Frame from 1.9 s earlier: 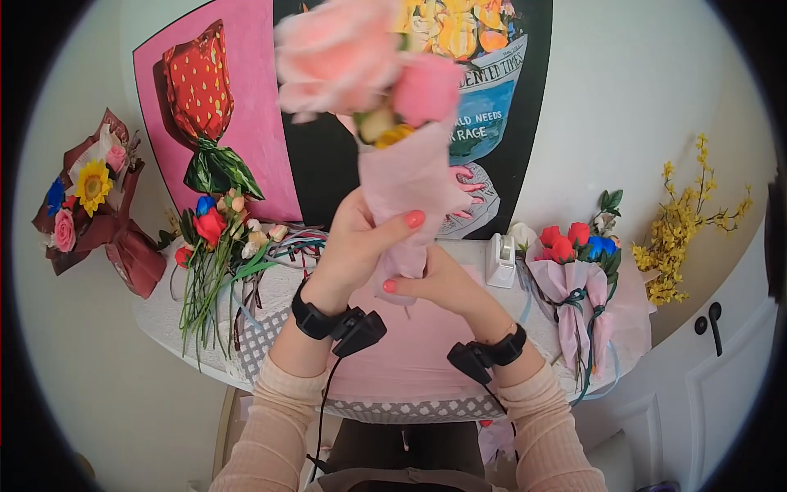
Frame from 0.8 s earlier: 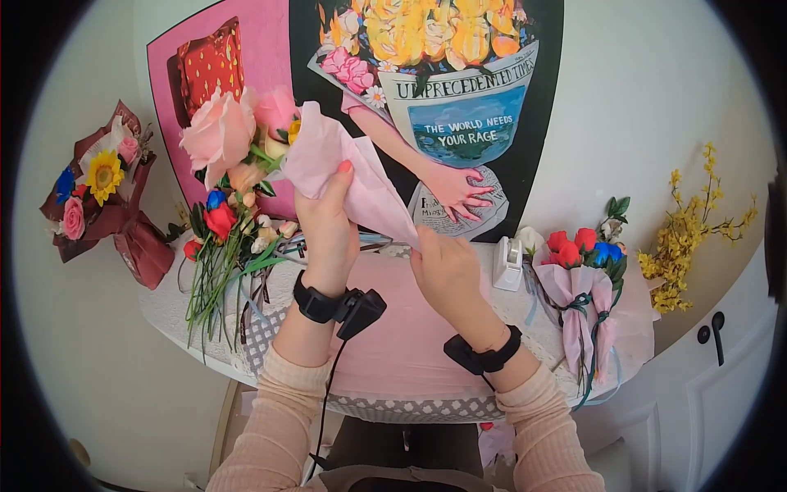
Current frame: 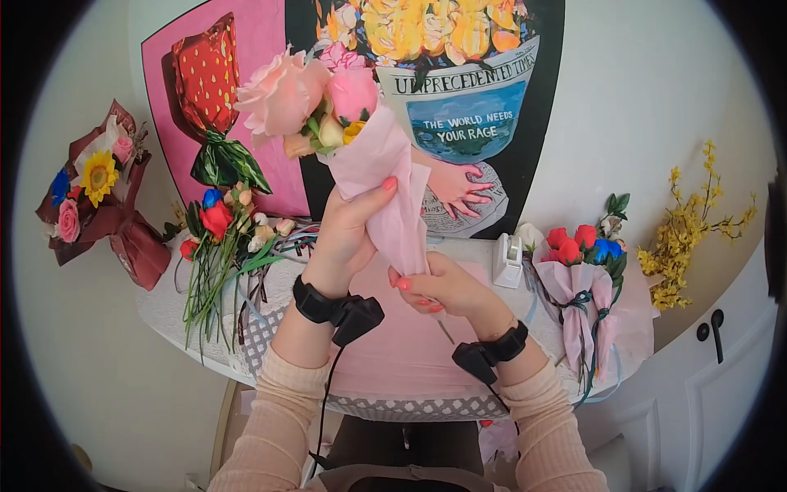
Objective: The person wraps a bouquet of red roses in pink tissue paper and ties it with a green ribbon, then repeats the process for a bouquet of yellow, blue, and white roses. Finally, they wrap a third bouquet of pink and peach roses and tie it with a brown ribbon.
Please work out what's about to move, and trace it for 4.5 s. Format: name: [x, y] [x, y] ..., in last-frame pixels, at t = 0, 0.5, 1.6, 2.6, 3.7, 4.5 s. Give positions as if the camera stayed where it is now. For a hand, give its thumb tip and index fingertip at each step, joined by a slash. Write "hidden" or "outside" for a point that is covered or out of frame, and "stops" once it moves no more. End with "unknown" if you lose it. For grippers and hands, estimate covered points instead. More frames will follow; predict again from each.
pink rose bouquet wrapped in pink tissue: [363, 157] [358, 158] [533, 109] [427, 128] [383, 152] [407, 304]
brown ribbon: [263, 280] [263, 280] [326, 265] [376, 268] [367, 277] [456, 314]
left hand: [386, 180]/[392, 160] [402, 187]/[392, 160] [309, 269]/[305, 261] [392, 233]/[394, 234] [387, 225]/[393, 234] [420, 320]/[423, 322]
right hand: [400, 283]/[397, 286] [396, 258]/[401, 243] [483, 202]/[477, 212] [421, 244]/[407, 232] [411, 261]/[398, 228] [444, 320]/[450, 298]

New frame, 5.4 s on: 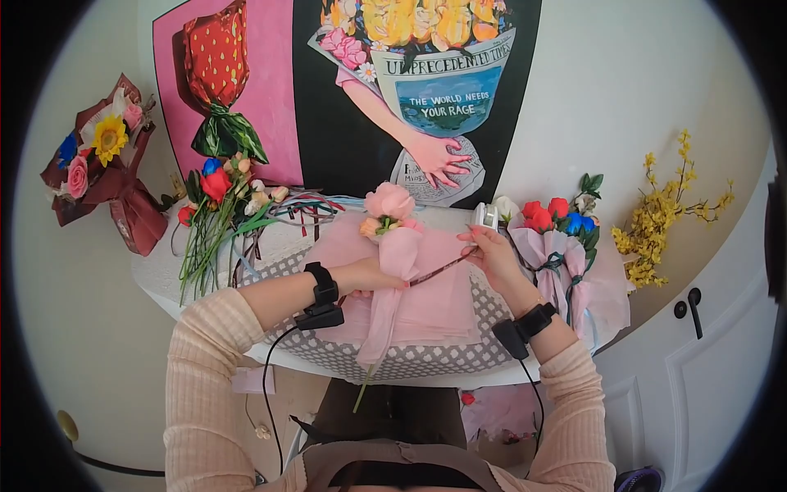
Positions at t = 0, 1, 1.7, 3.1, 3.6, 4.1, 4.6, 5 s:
brown ribbon: [437, 271] [376, 253] [383, 271] [403, 275] [398, 275] [398, 279] [397, 280] [395, 288]
left hand: [406, 282]/[394, 283] [375, 237]/[378, 230] [381, 259]/[391, 257] [383, 277]/[374, 270] [392, 249]/[377, 258] [360, 253]/[363, 259] [375, 282]/[368, 281] [369, 285]/[360, 287]
right hand: [474, 231]/[467, 228] [377, 248]/[370, 248] [392, 278]/[384, 267] [414, 282]/[418, 274] [409, 289]/[412, 287] [442, 288]/[443, 290] [434, 267]/[429, 270] [437, 289]/[433, 284]

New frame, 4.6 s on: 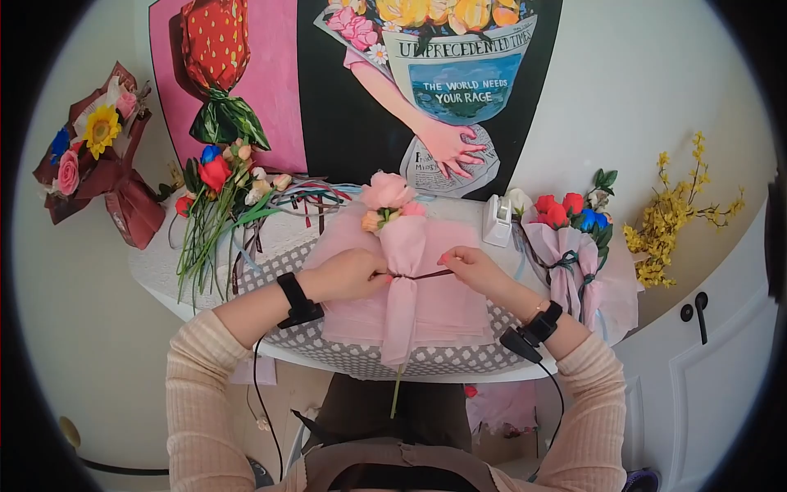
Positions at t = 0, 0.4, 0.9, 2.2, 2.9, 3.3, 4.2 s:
brown ribbon: [408, 277] [406, 286] [397, 283] [395, 277] [396, 282] stops
left hand: [385, 279]/[378, 278] [379, 283]/[369, 285] [369, 263]/[360, 264] [392, 284]/[371, 285] [392, 284]/[383, 285] [389, 289]/[385, 287] [367, 294]/[364, 286]
right hand: [447, 264]/[442, 266] [450, 287]/[445, 281] [421, 303]/[415, 310] [401, 277]/[389, 271] [401, 286]/[400, 282] [400, 289]/[404, 285] [417, 292]/[418, 283]

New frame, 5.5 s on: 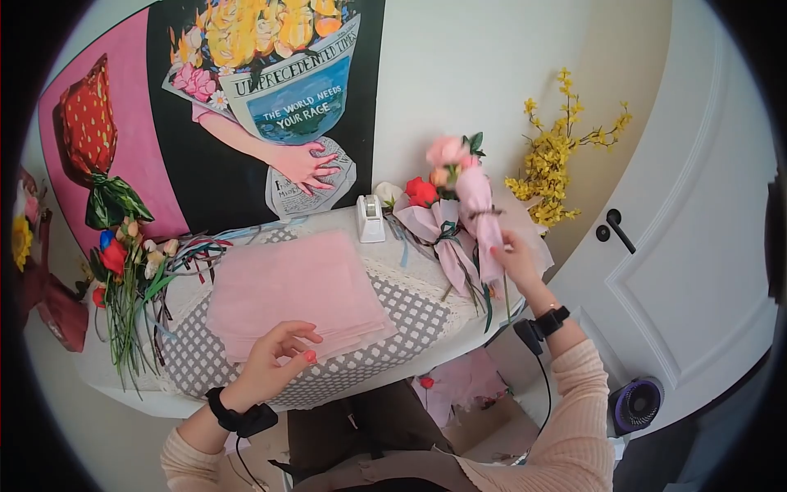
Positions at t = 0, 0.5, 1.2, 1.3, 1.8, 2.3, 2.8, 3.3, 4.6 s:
brown ribbon: [484, 213] [481, 225] [478, 232] stops
large red rose: [113, 257] [113, 257] [113, 257] [113, 257] [113, 257] [116, 259] [63, 221] [285, 199] [390, 190]
peach rosebud spray: [129, 230] [129, 230] [129, 230] [129, 230] [129, 230] [129, 230] [129, 230] [129, 230] [75, 182]
left hand: [310, 358]/[311, 328] [257, 369]/[259, 354] [215, 372]/[217, 358] [200, 372]/[202, 357] [121, 316]/[113, 311] [112, 312]/[106, 319] [74, 278]/[79, 285] [295, 320]/[302, 323] [90, 265]/[90, 263]
right hand: [494, 248]/[494, 236] [492, 260]/[495, 248] [495, 251]/[502, 225] [489, 245]/[493, 216] [402, 330]/[385, 297] [428, 323]/[418, 304] [424, 322]/[413, 306] [311, 366]/[296, 360] [368, 308]/[356, 312]

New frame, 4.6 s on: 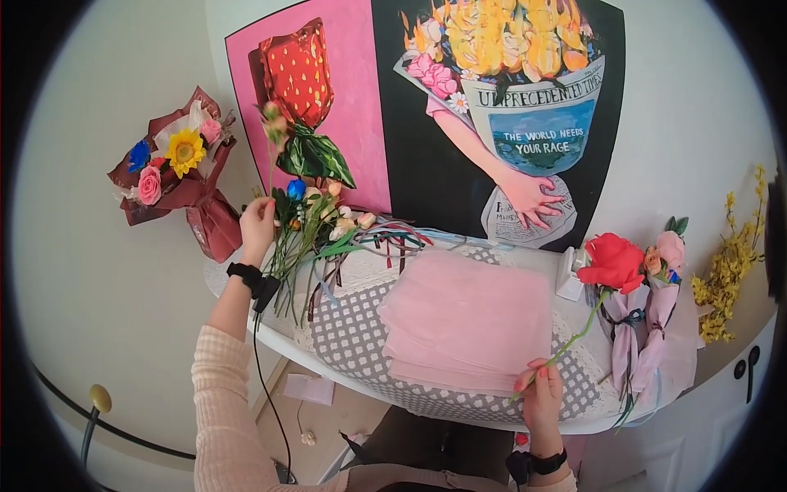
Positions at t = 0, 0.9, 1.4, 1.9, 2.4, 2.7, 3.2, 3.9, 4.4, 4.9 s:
large red rose: [612, 263] [562, 271] [562, 274] [562, 274] [420, 330] [356, 340] [356, 340] [357, 342] [393, 332] [384, 326]
peach rosebud spray: [274, 125] [530, 238] [566, 232] [567, 226] [565, 249] [575, 282] [561, 284] [578, 219] [480, 217] [456, 230]
blue rose: [296, 189] [296, 189] [295, 190] [298, 142] [532, 242] [556, 257] [552, 257] [506, 247] [436, 269] [425, 280]
left hand: [271, 204]/[272, 202] [349, 279]/[351, 273] [274, 237]/[270, 245] [273, 215]/[282, 222] [473, 352]/[492, 354] [483, 359]/[495, 337] [465, 365]/[478, 337] [365, 365]/[342, 318] [395, 357]/[376, 303] [404, 351]/[373, 307]
right hand: [544, 367]/[531, 365] [486, 389]/[473, 395] [488, 376]/[476, 383] [486, 376]/[474, 383] [466, 381]/[456, 388] [472, 371]/[460, 372] [468, 371]/[461, 358] [500, 379]/[490, 382] [492, 390]/[485, 384] [493, 395]/[490, 388]

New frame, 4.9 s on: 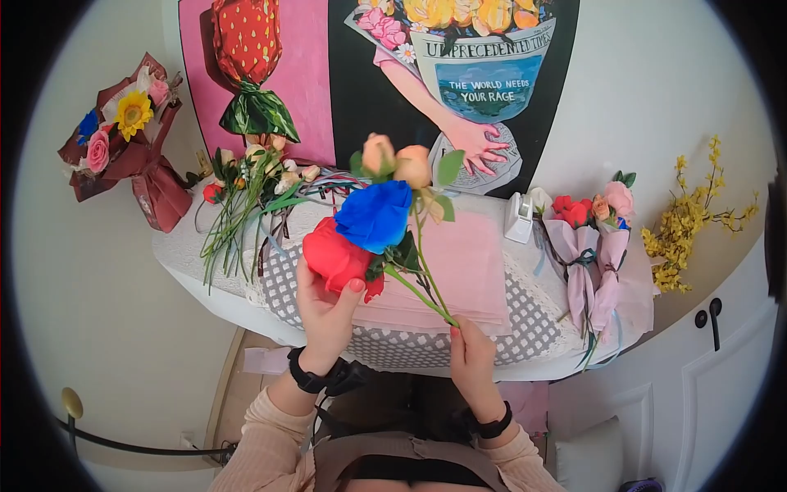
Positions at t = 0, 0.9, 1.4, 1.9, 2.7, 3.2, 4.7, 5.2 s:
large red rose: [338, 256] [339, 262] [360, 286] [343, 281] [391, 232] [409, 253] [667, 189] [369, 267]
peach rosebud spray: [403, 169] [391, 182] [377, 197] [352, 196] [386, 155] [419, 171] [610, 154] [403, 219]
blue rose: [375, 215] [370, 222] [335, 240] [340, 234] [410, 174] [427, 195] [637, 136] [380, 232]
left hand: [361, 279]/[326, 238] [359, 288]/[328, 244] [370, 303]/[360, 270] [362, 296]/[337, 256] [436, 308]/[436, 270] [431, 294]/[433, 303] [361, 267]/[373, 260] [384, 335]/[392, 328]
right hand: [455, 329]/[452, 323] [450, 331]/[447, 323] [448, 338]/[445, 327] [442, 330]/[441, 319] [433, 323]/[418, 329] [418, 339]/[408, 351] [578, 284]/[572, 276] [458, 300]/[461, 296]

